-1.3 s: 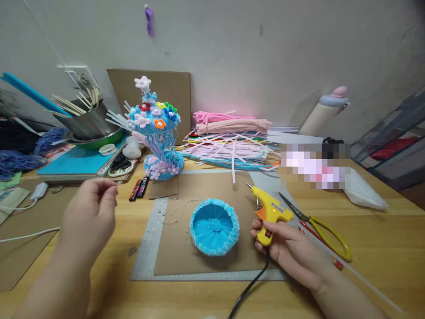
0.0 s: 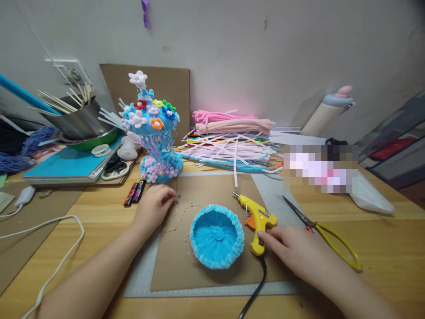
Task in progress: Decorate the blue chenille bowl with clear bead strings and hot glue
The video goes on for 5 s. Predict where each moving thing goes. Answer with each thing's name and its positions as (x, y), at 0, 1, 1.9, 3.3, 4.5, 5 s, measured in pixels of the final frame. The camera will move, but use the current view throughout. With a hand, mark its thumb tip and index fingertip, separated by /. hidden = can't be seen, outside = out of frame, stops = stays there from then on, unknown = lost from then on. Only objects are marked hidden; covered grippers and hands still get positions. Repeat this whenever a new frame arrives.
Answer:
clear bead string: (181, 214) (183, 211) (183, 211) (184, 210) (176, 225) (173, 222)
left hand: (175, 196)/(176, 199) (210, 233)/(211, 238) (212, 232)/(210, 238) (210, 232)/(210, 237) (153, 209)/(149, 209) (161, 203)/(162, 203)
right hand: (261, 231)/(273, 253) (229, 239)/(223, 242) (227, 240)/(223, 241) (225, 241)/(219, 236) (225, 242)/(213, 239) (226, 242)/(215, 240)

